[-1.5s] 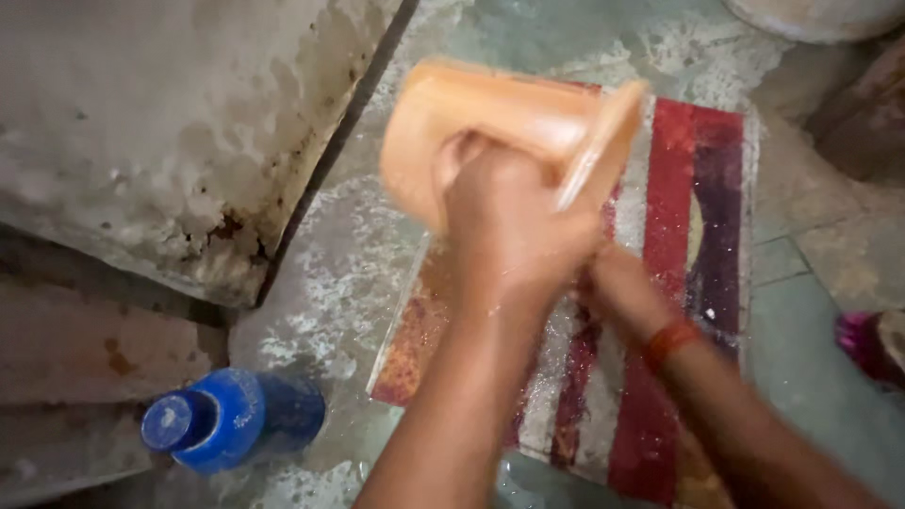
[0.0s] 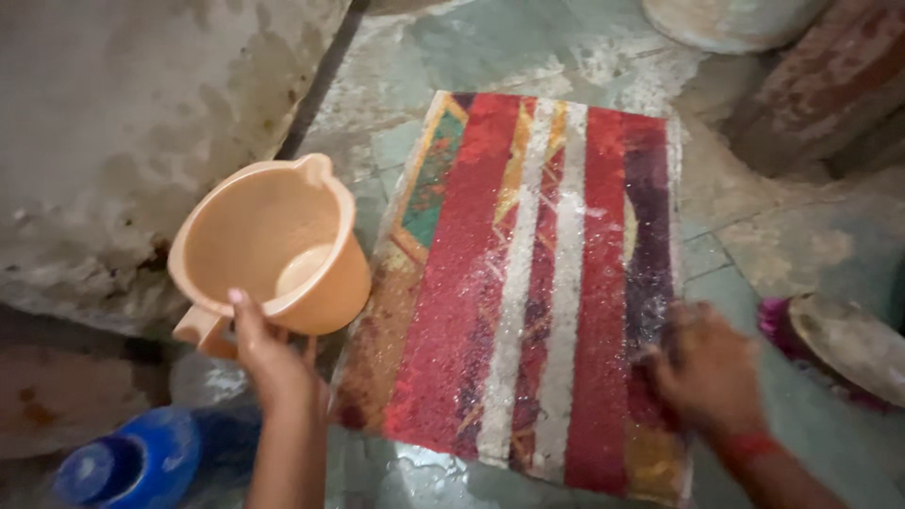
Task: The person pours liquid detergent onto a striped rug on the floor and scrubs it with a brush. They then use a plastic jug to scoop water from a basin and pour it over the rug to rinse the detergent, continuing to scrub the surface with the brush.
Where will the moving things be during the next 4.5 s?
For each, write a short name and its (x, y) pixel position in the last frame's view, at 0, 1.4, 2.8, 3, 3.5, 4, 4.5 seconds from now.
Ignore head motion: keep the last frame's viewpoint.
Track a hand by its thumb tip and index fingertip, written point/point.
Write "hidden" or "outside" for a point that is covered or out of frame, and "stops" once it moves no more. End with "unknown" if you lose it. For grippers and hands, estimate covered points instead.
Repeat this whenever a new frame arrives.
peach plastic jug: (276, 252) (295, 257) outside outside outside outside outside
left hand: (236, 297)/(255, 285) (345, 231)/(302, 196) outside outside outside outside outside
right hand: (652, 350)/(683, 305) (709, 286)/(720, 301) outside outside outside outside outside

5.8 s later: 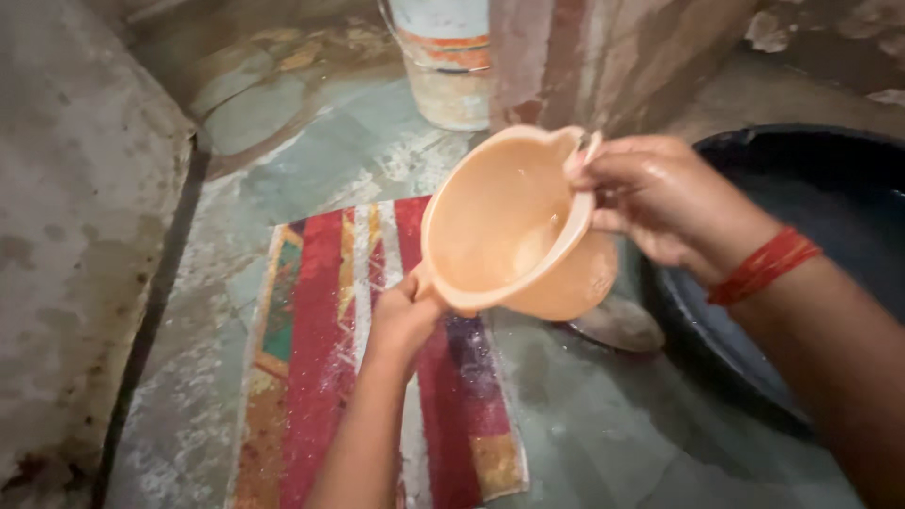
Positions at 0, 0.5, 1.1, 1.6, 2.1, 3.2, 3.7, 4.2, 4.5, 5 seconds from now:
peach plastic jug: (520, 226) (429, 303) (433, 333) (438, 342) (494, 327) (557, 353) (555, 345) (541, 340) (502, 346) (433, 345)
oval scrub brush with pink bristles: (614, 324) (614, 324) (614, 324) (614, 324) (614, 324) hidden (636, 411) (632, 411) (588, 411) (620, 335)
left hand: (454, 287)/(443, 268) (370, 343)/(361, 338) (369, 374)/(363, 351) (390, 359)/(393, 350) (481, 331)/(470, 317) (588, 317)/(594, 296) (593, 309)/(602, 296) (567, 313)/(574, 294) (516, 327)/(512, 301) (443, 334)/(430, 306)
right hand: (583, 165)/(572, 168) (495, 260)/(483, 263) (506, 298)/(487, 297) (523, 315)/(507, 311) (580, 315)/(570, 317) (626, 351)/(632, 347) (620, 348)/(628, 345) (604, 347)/(618, 344) (565, 346)/(585, 329) (546, 335)/(540, 305)

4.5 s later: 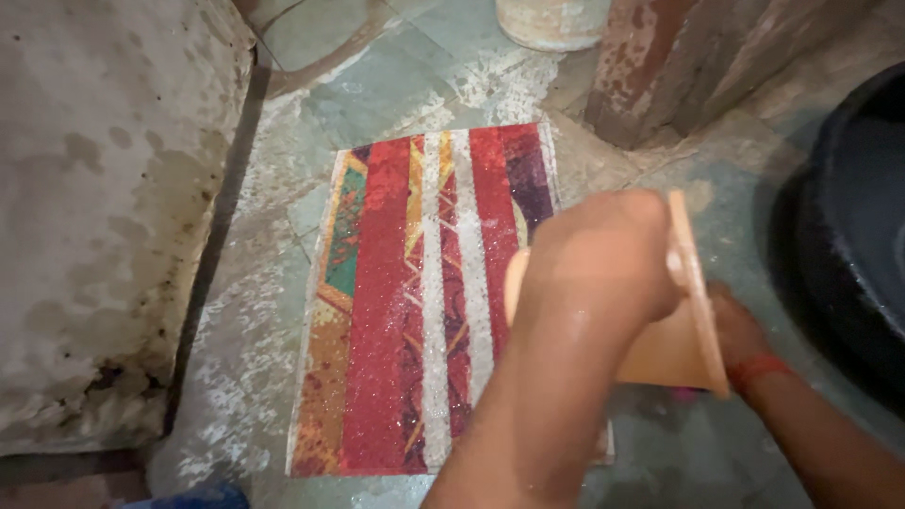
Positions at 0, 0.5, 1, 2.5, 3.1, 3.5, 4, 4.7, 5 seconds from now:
peach plastic jug: (629, 304) (534, 295) (612, 280) (423, 315) (611, 325) (637, 333) (583, 321) (512, 311) (399, 344)
oval scrub brush with pink bristles: (687, 386) (739, 303) (760, 303) (572, 296) (756, 355) (779, 376) (698, 323) (633, 349) (578, 343)
left hand: (656, 282)/(648, 248) (551, 282)/(533, 246) (631, 269)/(616, 238) (395, 303)/(385, 282) (630, 304)/(619, 269) (669, 315)/(660, 279) (597, 298)/(588, 266) (493, 293)/(484, 271) (363, 344)/(357, 330)
right hand: (662, 309)/(684, 291) (639, 294)/(633, 259) (689, 268)/(681, 265) (543, 280)/(577, 251) (698, 331)/(770, 286) (732, 360)/(798, 302) (656, 342)/(697, 278) (586, 323)/(592, 266) (498, 352)/(495, 287)

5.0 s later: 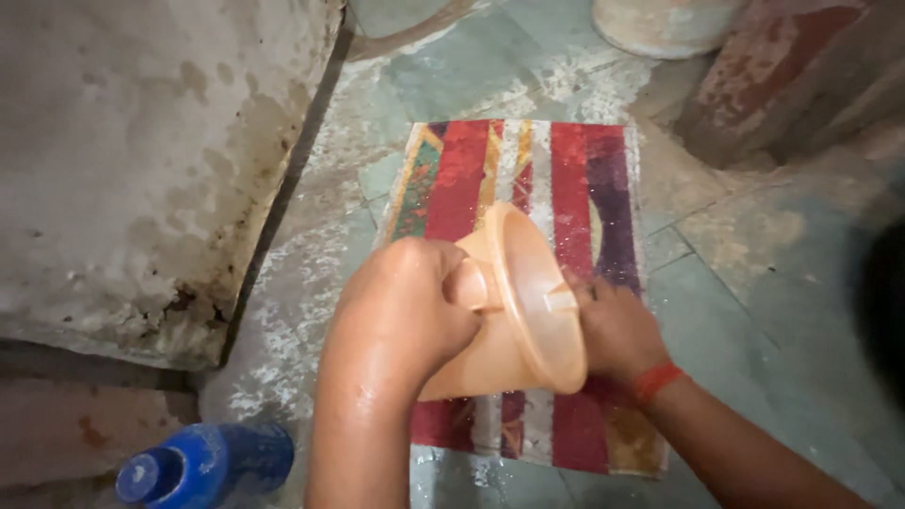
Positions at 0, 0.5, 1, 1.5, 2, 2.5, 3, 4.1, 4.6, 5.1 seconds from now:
peach plastic jug: (502, 311) (475, 346) (434, 347) (441, 361) (423, 358) (441, 347) (489, 320) (520, 298) (471, 323) (457, 332)
oval scrub brush with pink bristles: (651, 349) (544, 322) (530, 323) (515, 320) (503, 356) (510, 342) (580, 354) (589, 357) (554, 348) (556, 358)
left hand: (467, 303)/(460, 290) (435, 330)/(439, 319) (389, 348)/(390, 338) (404, 349)/(404, 337) (383, 347)/(389, 333) (399, 350)/(402, 333) (475, 306)/(473, 284) (561, 253)/(556, 242) (447, 306)/(445, 289) (427, 323)/(425, 309)
right hand: (561, 343)/(567, 278) (547, 359)/(542, 295) (547, 349)/(566, 273) (530, 334)/(559, 266) (528, 388)/(523, 315) (532, 368)/(548, 285) (588, 295)/(587, 280) (602, 312)/(597, 305) (556, 299)/(556, 285) (542, 355)/(547, 282)

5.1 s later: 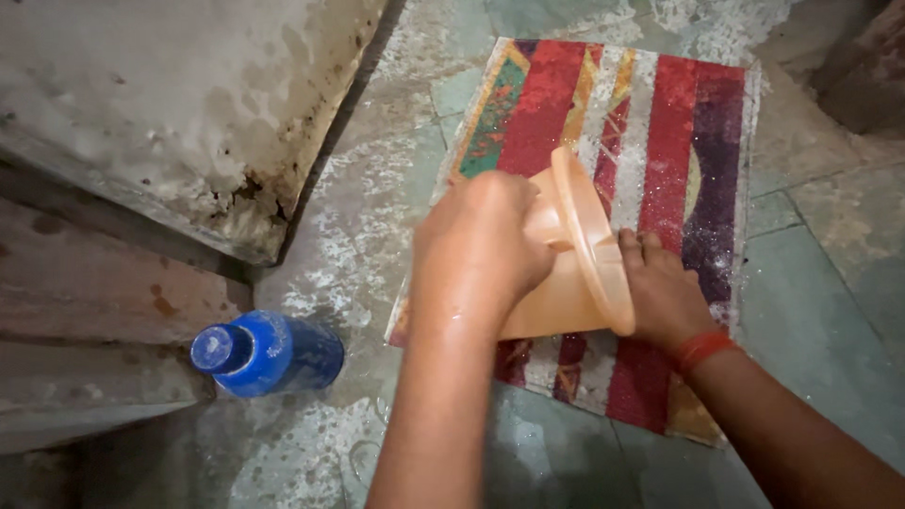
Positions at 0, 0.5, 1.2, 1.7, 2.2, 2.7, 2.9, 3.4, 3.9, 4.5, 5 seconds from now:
peach plastic jug: (559, 254) (633, 219) (706, 218) (712, 215) (609, 252) (569, 268) (550, 292) (555, 322) (577, 313) (577, 331) (741, 325)
oval scrub brush with pink bristles: (658, 302) (668, 313) hidden hidden hidden (622, 325) (637, 292) (647, 297) (677, 295) (651, 337) (659, 335)
left hand: (527, 240)/(526, 224) (663, 189)/(654, 155) (774, 169)/(761, 152) (758, 182)/(751, 153) (628, 202)/(593, 184) (529, 230)/(528, 215) (510, 252)/(510, 238) (528, 287)/(508, 281) (555, 272)/(532, 268) (555, 303)/(546, 283) (727, 274)/(684, 270)
right hand: (608, 304)/(628, 229) (734, 253)/(713, 254) (749, 255)/(731, 255) (768, 225)/(749, 226) (618, 290)/(643, 241) (593, 320)/(614, 255) (609, 323)/(661, 257) (649, 298)/(668, 263) (640, 317)/(692, 276) (632, 373)/(664, 279) (765, 329)/(758, 276)

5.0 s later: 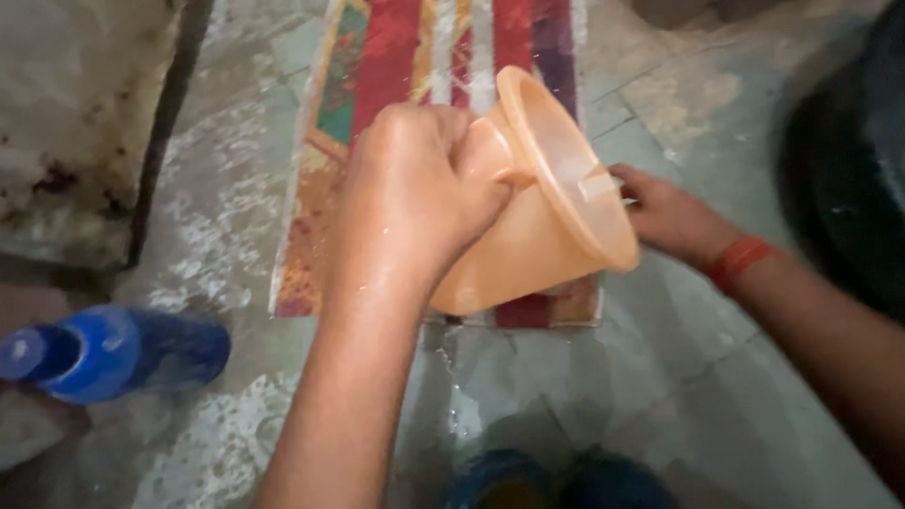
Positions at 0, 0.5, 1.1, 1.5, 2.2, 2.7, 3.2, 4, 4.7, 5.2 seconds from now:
peach plastic jug: (523, 205) (857, 189) outside outside outside outside outside outside stops
oval scrub brush with pink bristles: (519, 249) (527, 247) (527, 247) (527, 247) (527, 247) (527, 247) (527, 247) (527, 247) (528, 244) (527, 266)
left hand: (500, 160)/(470, 166) outside/(901, 130) outside outside outside outside outside (782, 262)/(776, 255) (571, 268)/(577, 255) (524, 252)/(530, 239)
right hand: (597, 222)/(593, 179) outside outside outside outside outside outside outside (614, 251)/(612, 212) (556, 285)/(556, 270)

